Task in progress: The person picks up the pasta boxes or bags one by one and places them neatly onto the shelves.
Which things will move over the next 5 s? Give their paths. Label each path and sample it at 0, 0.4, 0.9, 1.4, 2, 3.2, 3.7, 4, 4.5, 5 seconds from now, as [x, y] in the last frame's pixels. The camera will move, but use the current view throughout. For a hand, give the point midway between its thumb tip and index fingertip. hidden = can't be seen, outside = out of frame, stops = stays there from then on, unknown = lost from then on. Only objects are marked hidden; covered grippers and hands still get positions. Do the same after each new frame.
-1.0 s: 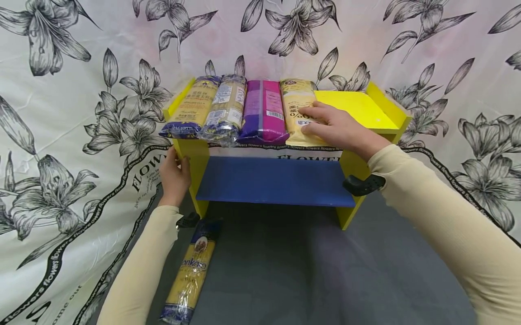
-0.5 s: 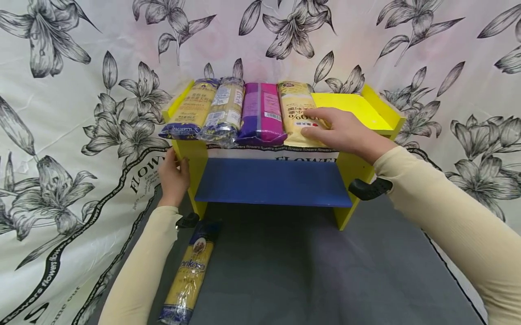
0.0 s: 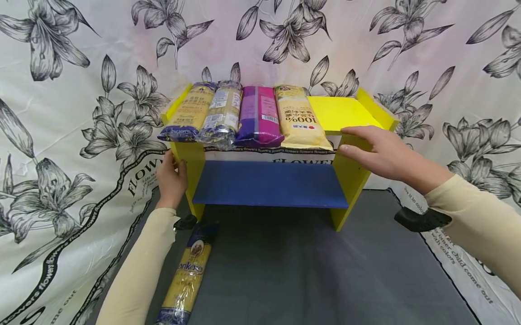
yellow and blue Ankara spaghetti bag: [189, 275] [189, 275] [189, 275] [189, 275] [188, 274] [194, 275] [247, 283] [295, 291] [394, 264] [377, 185]
right hand: [342, 140] [358, 168] [301, 205] [232, 228] [194, 265] [203, 267] [252, 279] [300, 287] [400, 257] unknown

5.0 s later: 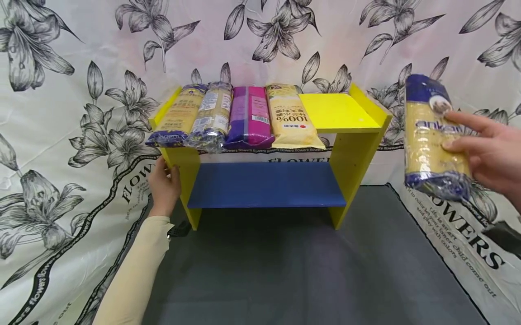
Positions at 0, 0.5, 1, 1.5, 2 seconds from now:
yellow and blue Ankara spaghetti bag: [372, 182] [353, 106] [335, 111] [326, 110] [326, 113]

